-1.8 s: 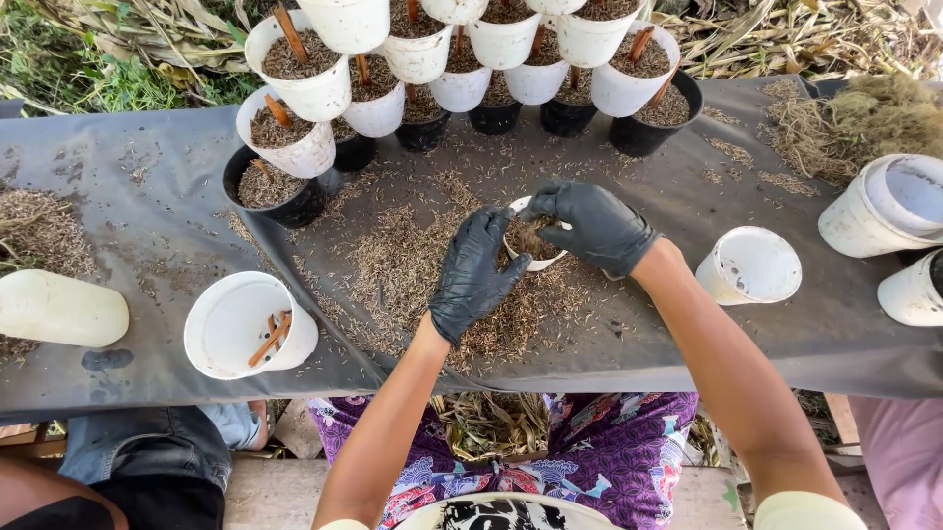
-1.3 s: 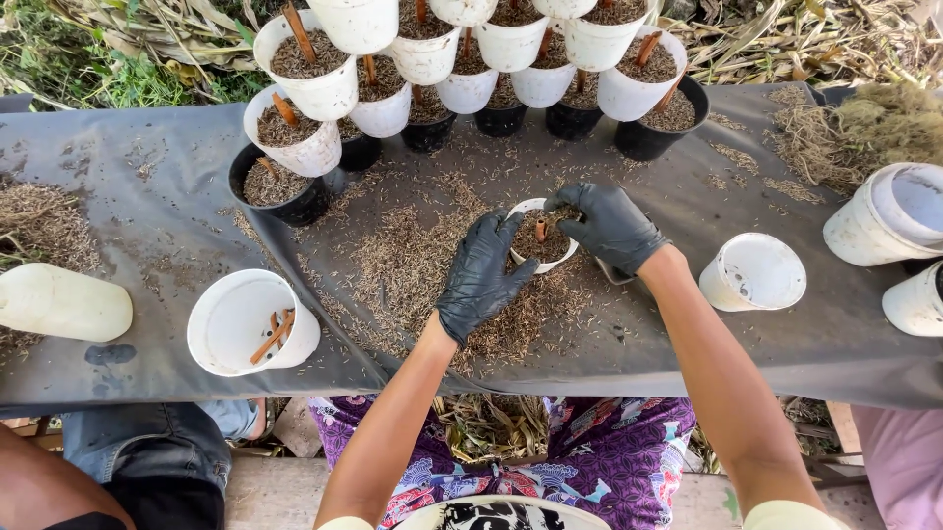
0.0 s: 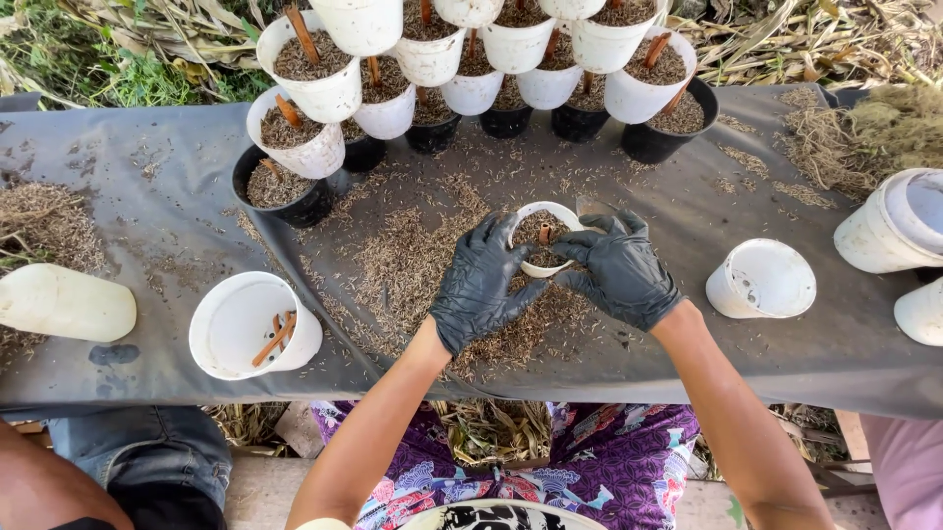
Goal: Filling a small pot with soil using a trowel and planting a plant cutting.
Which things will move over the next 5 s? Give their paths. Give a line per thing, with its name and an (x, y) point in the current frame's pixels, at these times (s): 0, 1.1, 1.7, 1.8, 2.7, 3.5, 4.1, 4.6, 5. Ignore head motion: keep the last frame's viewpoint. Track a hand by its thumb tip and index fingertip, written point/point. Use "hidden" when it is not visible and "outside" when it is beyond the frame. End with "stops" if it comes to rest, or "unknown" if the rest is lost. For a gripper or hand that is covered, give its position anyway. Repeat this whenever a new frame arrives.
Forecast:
left hand: (547, 279)/(534, 240) (545, 275)/(540, 235) (546, 270)/(538, 222) (547, 273)/(537, 222) (547, 277)/(537, 212) (547, 291)/(541, 247) (554, 273)/(540, 251) (530, 267)/(519, 239) (530, 289)/(520, 237)
right hand: (552, 281)/(551, 245) (550, 290)/(549, 241) (547, 279)/(546, 224) (545, 281)/(545, 227) (549, 271)/(544, 224) (550, 293)/(546, 248) (567, 254)/(570, 249) (547, 260)/(558, 252) (546, 253)/(560, 251)

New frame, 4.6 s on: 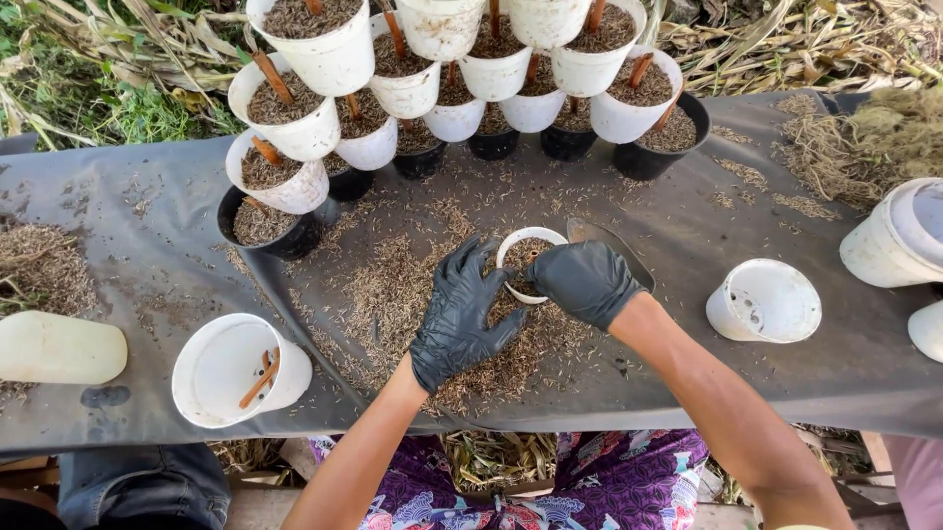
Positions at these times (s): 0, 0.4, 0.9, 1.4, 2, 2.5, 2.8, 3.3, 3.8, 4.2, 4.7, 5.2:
left hand: (517, 300)/(506, 270) (519, 321)/(506, 269) (501, 304)/(500, 275) (531, 314)/(526, 279) (536, 298)/(523, 281) (529, 282)/(525, 232) (535, 292)/(520, 246) (490, 297)/(508, 258) (459, 284)/(498, 263) (550, 307)/(545, 271) (534, 290)/(522, 255) (537, 296)/(528, 256)
right hand: (539, 284)/(551, 276) (537, 280)/(551, 277) (563, 349)/(568, 350) (543, 325)/(544, 284) (541, 319)/(547, 289) (545, 293)/(536, 246) (540, 303)/(539, 258) (544, 308)/(543, 268) (542, 312)/(541, 272) (540, 303)/(542, 266) (537, 300)/(537, 247) (542, 305)/(538, 258)

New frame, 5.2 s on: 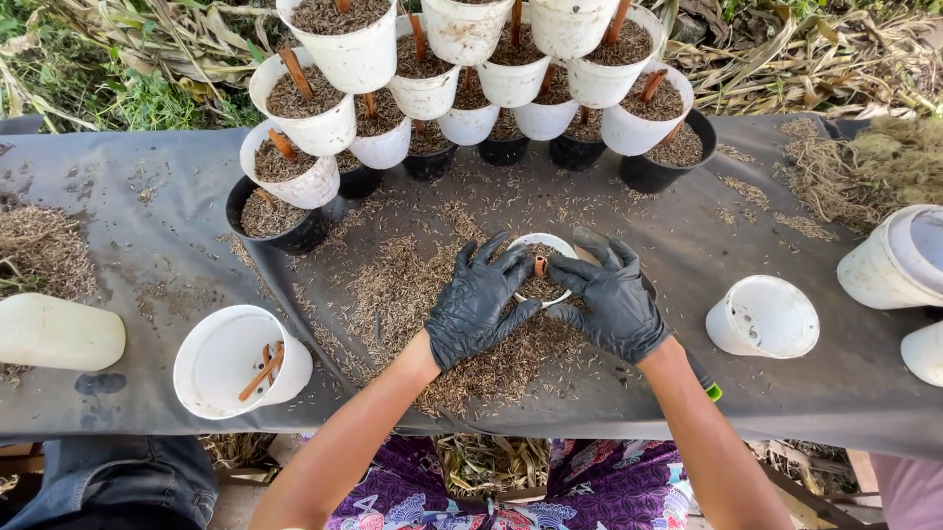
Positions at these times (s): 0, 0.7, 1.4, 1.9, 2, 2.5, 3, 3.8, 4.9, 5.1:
left hand: (541, 306)/(533, 265) (543, 313)/(538, 290) (533, 304)/(524, 271) (535, 299)/(525, 265) (538, 305)/(528, 267) (541, 307)/(536, 261) (542, 306)/(537, 258) (538, 307)/(527, 284) (548, 317)/(535, 301) (544, 316)/(532, 301)
right hand: (545, 314)/(542, 268) (545, 315)/(543, 278) (541, 318)/(541, 280) (541, 306)/(544, 264) (541, 306)/(543, 262) (540, 314)/(545, 262) (537, 319)/(540, 256) (546, 320)/(548, 274) (545, 330)/(552, 293) (542, 327)/(547, 290)

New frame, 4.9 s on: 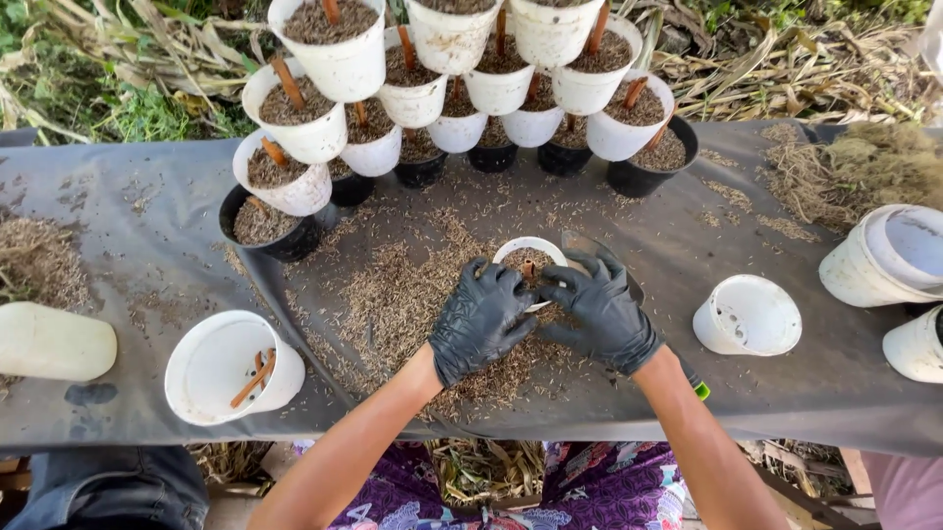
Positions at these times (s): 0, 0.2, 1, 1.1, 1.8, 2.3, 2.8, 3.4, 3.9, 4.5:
left hand: (537, 319)/(524, 304) (533, 318)/(521, 304) (523, 316)/(524, 292) (527, 313)/(526, 290) (530, 308)/(519, 270) (531, 304)/(524, 263) (526, 297)/(523, 260) (518, 281)/(522, 257) (524, 300)/(522, 262) (527, 311)/(528, 261)
right hand: (534, 332)/(541, 296) (532, 329)/(536, 293) (527, 329)/(534, 284) (528, 329)/(533, 286) (533, 319)/(536, 265) (529, 320)/(530, 261) (542, 291)/(542, 263) (546, 275)/(545, 269) (528, 308)/(535, 265) (529, 312)/(531, 265)

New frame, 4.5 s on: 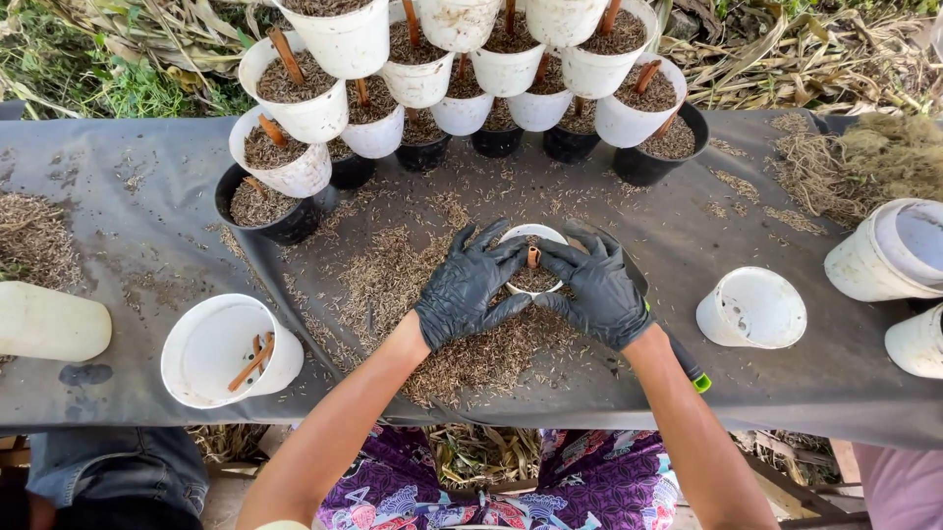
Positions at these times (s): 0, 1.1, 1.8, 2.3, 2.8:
left hand: (531, 301)/(532, 250) (539, 312)/(536, 280) (539, 317)/(523, 274) (533, 312)/(526, 268) (500, 301)/(492, 255)
right hand: (532, 302)/(535, 254) (531, 312)/(534, 269) (526, 295)/(534, 262) (539, 295)/(538, 272) (552, 301)/(551, 270)

